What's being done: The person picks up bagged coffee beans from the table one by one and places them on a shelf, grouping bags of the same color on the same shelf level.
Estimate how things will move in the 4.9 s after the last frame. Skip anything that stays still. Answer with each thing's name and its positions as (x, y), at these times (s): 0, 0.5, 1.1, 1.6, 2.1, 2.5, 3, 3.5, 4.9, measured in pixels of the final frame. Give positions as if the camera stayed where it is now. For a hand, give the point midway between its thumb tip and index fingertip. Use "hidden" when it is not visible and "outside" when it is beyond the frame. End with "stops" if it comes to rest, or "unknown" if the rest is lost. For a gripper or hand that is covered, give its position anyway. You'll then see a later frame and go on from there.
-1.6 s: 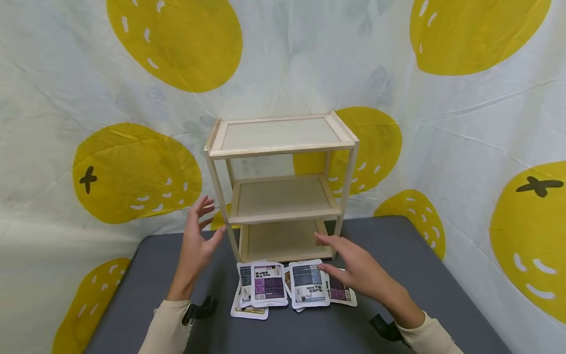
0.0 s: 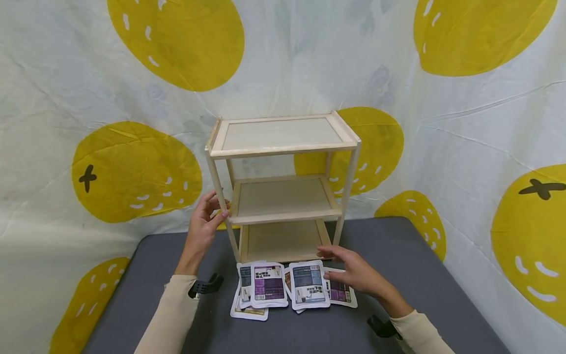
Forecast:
purple and white coffee bag: (341, 289) (341, 289) (339, 287) (338, 282) (331, 273) (325, 270) (320, 269) (319, 263) (311, 253)
right hand: (325, 264) (334, 267) (341, 282) (341, 273) (337, 266) (336, 268) (334, 266) (332, 262) (325, 251)

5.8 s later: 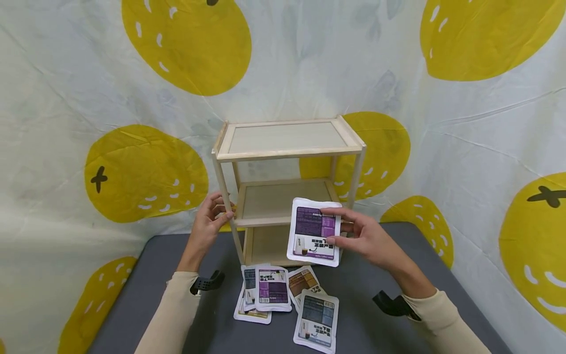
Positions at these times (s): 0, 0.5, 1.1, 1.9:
purple and white coffee bag: (315, 232) (311, 217) (319, 193) (324, 157)
right hand: (331, 228) (329, 212) (338, 189) (347, 150)

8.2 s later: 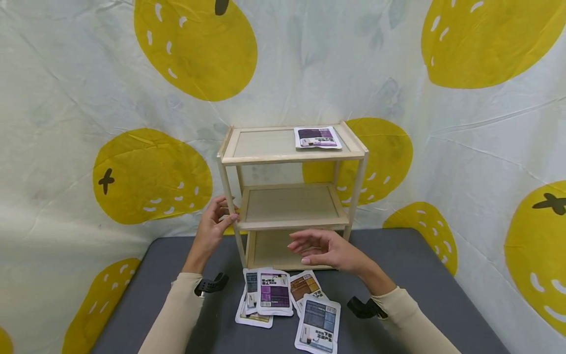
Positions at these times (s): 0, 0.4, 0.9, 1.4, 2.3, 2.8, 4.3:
purple and white coffee bag: (274, 293) (274, 293) (274, 293) (274, 293) (275, 293) (274, 299) (287, 305)
right hand: (303, 251) (296, 263) (290, 270) (285, 274) (279, 284) (275, 286) (293, 296)

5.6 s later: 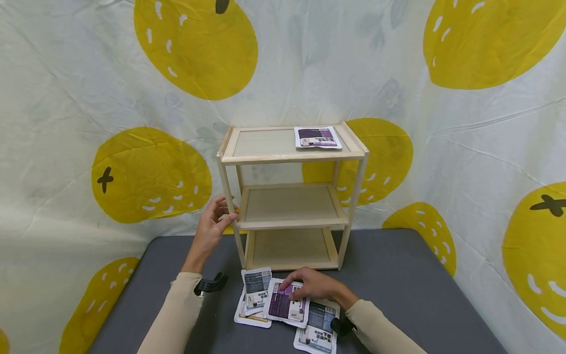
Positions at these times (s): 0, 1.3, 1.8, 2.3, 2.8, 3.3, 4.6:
purple and white coffee bag: (287, 303) (287, 296) (284, 293) (281, 295) (282, 292) (282, 289) (282, 269)
right hand: (290, 296) (291, 288) (292, 289) (289, 291) (291, 287) (290, 283) (293, 262)

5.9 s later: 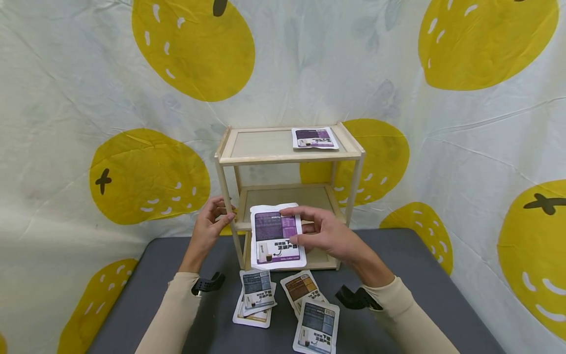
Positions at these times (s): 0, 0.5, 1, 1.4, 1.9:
purple and white coffee bag: (278, 237) (280, 221) (283, 201) (282, 191) (281, 173)
right hand: (291, 228) (295, 211) (298, 191) (296, 181) (298, 163)

